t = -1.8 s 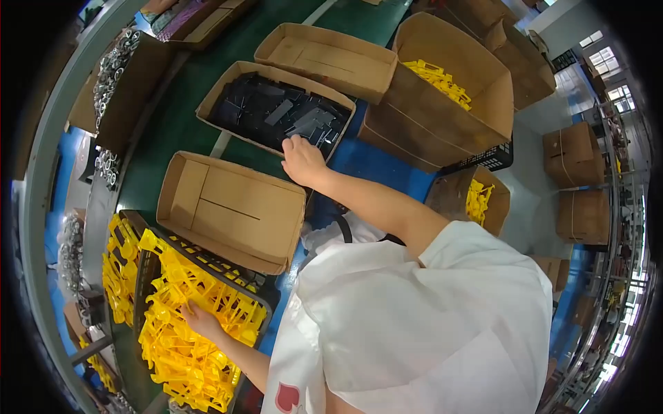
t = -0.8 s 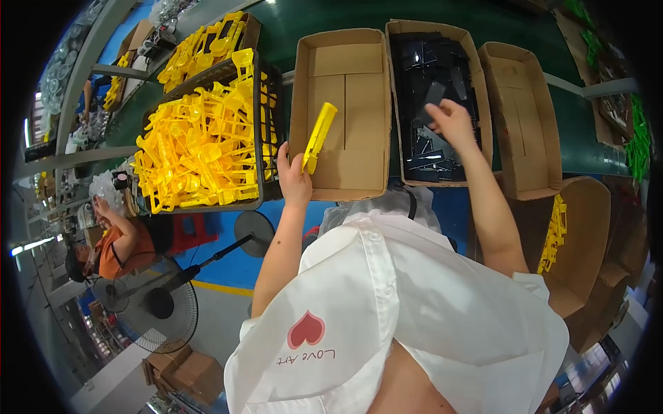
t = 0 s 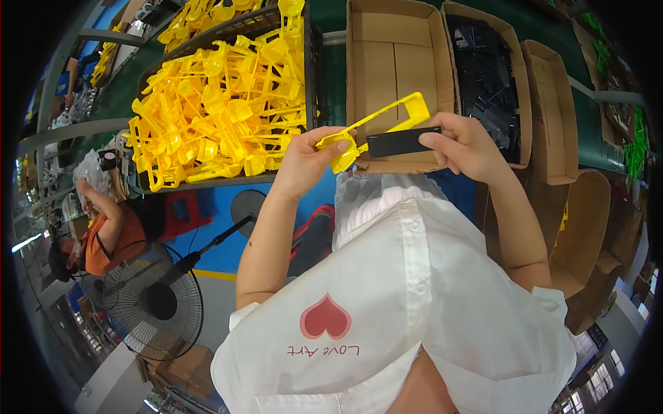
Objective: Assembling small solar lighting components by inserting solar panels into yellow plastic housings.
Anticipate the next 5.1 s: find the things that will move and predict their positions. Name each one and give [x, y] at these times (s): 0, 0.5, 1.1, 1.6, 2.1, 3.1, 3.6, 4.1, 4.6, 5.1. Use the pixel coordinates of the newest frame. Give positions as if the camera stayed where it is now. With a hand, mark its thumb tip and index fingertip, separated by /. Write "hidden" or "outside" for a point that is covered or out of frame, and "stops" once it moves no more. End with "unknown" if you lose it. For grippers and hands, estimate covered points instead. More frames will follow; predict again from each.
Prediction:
yellow plastic housing: [379, 129] [377, 146] [397, 136] [354, 107] [404, 118] [382, 63] [366, 66] stops
black solar panel: [403, 142] [390, 141] [403, 135] [354, 95] [406, 117] [387, 62] [371, 66] stops
yellow plastic housing: hidden hidden hidden hidden hidden hidden hidden [271, 65] [385, 120] [392, 123]
shallow cardboard tray: [400, 83] [400, 83] [400, 83] [400, 83] [400, 83] [386, 84] stops
left hand: [349, 142]/[353, 133] [359, 149]/[360, 144] [388, 145]/[369, 144] [360, 90]/[365, 112] [396, 101]/[392, 105] [367, 69]/[367, 58] [251, 86]/[252, 73] [255, 57]/[257, 53] [376, 147]/[363, 123] [373, 136]/[371, 125]
right hand: [423, 139]/[429, 143] [400, 136]/[420, 132] [401, 134]/[420, 129] [437, 119]/[420, 119] [456, 148]/[459, 143] [435, 126]/[437, 110] [468, 108]/[474, 101] [484, 112]/[489, 109] [442, 116]/[431, 115] [447, 125]/[447, 123]

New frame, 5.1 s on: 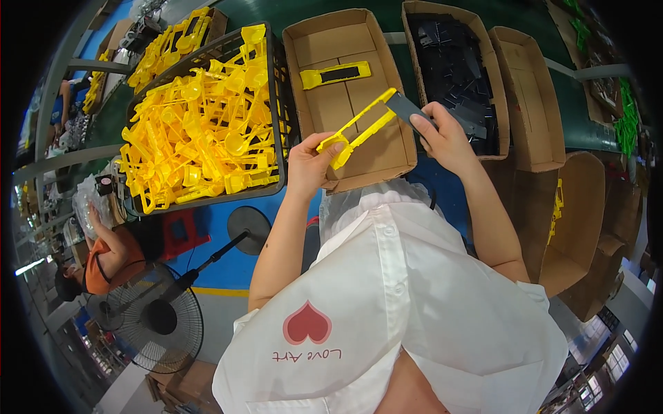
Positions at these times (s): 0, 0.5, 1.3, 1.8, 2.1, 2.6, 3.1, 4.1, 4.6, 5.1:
yellow plastic housing: [358, 128] [369, 154] [366, 153] [385, 146] [412, 144] [408, 109] [364, 107] [342, 74] stops
black solar panel: [410, 113] [389, 151] [373, 151] [387, 144] [414, 144] [393, 126] [359, 100] [347, 74] stops
yellow plastic housing: hidden hidden hidden hidden hidden hidden hidden hidden [245, 134] [295, 110]
left hand: [340, 144]/[339, 134] [344, 151]/[347, 150] [348, 161]/[344, 153] [386, 149]/[379, 142] [416, 144]/[411, 138] [406, 101]/[407, 109] [359, 88]/[368, 106] [251, 119]/[235, 114] [240, 169]/[247, 170] [287, 150]/[304, 145]
right hand: [412, 123]/[413, 122] [393, 154]/[403, 154] [384, 148]/[395, 149] [393, 145]/[405, 141] [415, 151]/[433, 144] [422, 143]/[424, 121] [392, 170]/[404, 154] [462, 92]/[456, 80] [473, 92]/[476, 100] [393, 109]/[393, 110]

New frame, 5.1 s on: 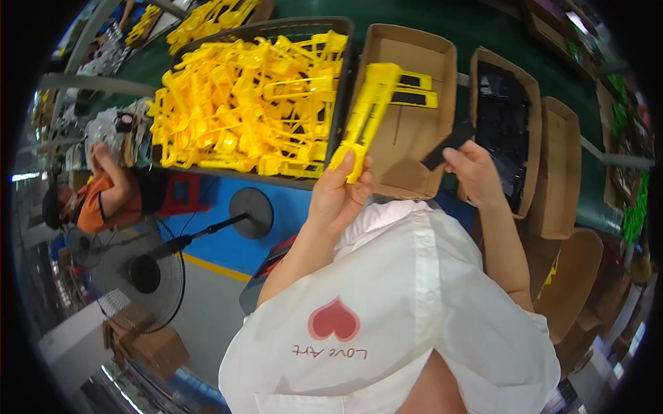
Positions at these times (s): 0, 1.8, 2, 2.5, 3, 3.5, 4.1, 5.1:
yellow plastic housing: [365, 119] [419, 170] [407, 124] [394, 115] stops
black solar panel: [448, 146] [424, 169] [411, 124] [398, 115] stops
yellow plastic housing: hidden hidden hidden [309, 107] [350, 121] [413, 142] [413, 116] [396, 166]
black solar panel: hidden hidden hidden hidden [500, 119] [451, 152] [429, 140] [415, 165]
left hand: [342, 154]/[360, 154] [419, 171]/[405, 168] [399, 107]/[391, 94] [290, 135]/[287, 133] [335, 156]/[358, 156] [373, 155]/[384, 147] [398, 148]/[411, 140] [376, 166]/[378, 162]
right hand: [448, 149]/[447, 149] [424, 167]/[437, 166] [426, 126]/[437, 123] [477, 112]/[482, 120] [499, 125]/[500, 126] [465, 161]/[462, 167] [431, 143]/[425, 133] [435, 165]/[441, 171]

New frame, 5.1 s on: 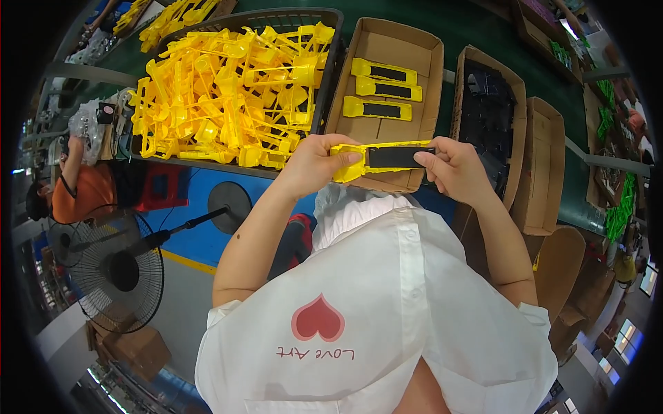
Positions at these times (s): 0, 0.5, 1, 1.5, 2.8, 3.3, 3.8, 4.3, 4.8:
yellow plastic housing: [381, 158] [369, 144] [389, 157] [379, 155] [390, 179] [370, 127] [383, 122] stops
black solar panel: [400, 157] [419, 151] [407, 158] [392, 155] [396, 179] [375, 129] [385, 123] stops
yellow plastic housing: hidden hidden hidden hidden hidden hidden hidden [297, 72] [406, 114]
left hand: [360, 158]/[362, 154] [353, 147]/[355, 141] [364, 154]/[367, 154] [357, 153]/[358, 152] [382, 175]/[375, 177] [352, 125]/[353, 119] [303, 75]/[289, 66] [278, 108]/[285, 89] [360, 128]/[378, 126]
right hand: [420, 158]/[427, 164] [434, 151]/[439, 159] [424, 156]/[427, 162] [410, 155]/[418, 158] [389, 179]/[407, 168] [457, 130]/[470, 130] [482, 152]/[488, 162] [465, 157]/[469, 168] [439, 149]/[433, 151]

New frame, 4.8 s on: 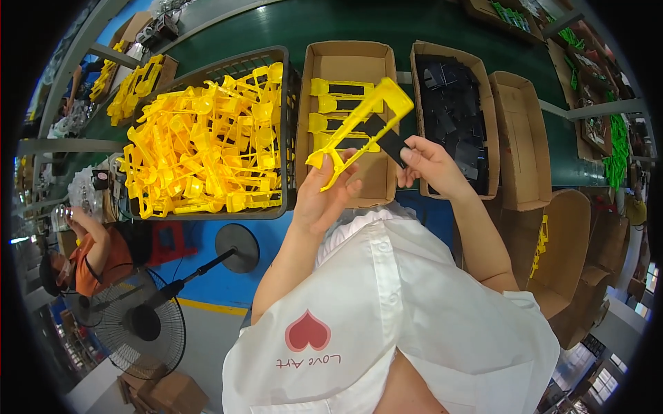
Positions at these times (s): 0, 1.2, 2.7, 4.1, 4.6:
yellow plastic housing: [360, 130] [363, 174] [341, 157] [334, 155] [334, 155]
black solar panel: [387, 140] [380, 170] [349, 157] stops
yellow plastic housing: hidden hidden hidden [268, 111] [353, 185]
black solar panel: hidden hidden hidden [393, 137] [393, 118]
left hand: [320, 156]/[338, 149] [342, 175]/[344, 169] [334, 151]/[334, 145] [260, 146]/[247, 142] [310, 183]/[285, 174]
right hand: [401, 154]/[397, 158] [396, 166]/[398, 168] [436, 122]/[445, 113] [394, 142]/[398, 139] [411, 123]/[401, 122]

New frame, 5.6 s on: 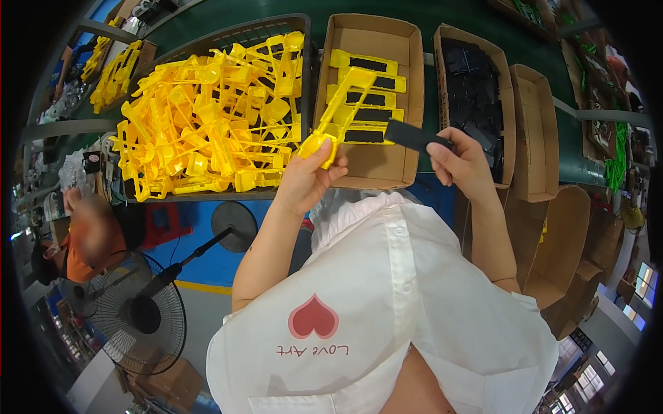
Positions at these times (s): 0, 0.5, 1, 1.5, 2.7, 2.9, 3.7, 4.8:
yellow plastic housing: [339, 117] [377, 108] [400, 115] [365, 149] [400, 155] [359, 149] [365, 126] [365, 126]
black solar panel: [418, 139] [390, 136] [397, 140] [383, 150] [400, 156] [361, 151] [368, 127] [368, 127]
left hand: [323, 140]/[336, 139] [359, 143]/[360, 125] [360, 153]/[368, 127] [345, 152]/[347, 149] [387, 155]/[374, 151] [354, 151]/[348, 127] [230, 105]/[215, 101] [303, 125]/[294, 110]
right hand: [432, 144]/[435, 148] [404, 144]/[401, 149] [397, 144]/[395, 146] [406, 148]/[416, 160] [394, 161]/[408, 152] [427, 146]/[432, 140] [476, 133]/[477, 137] [469, 133]/[468, 136]

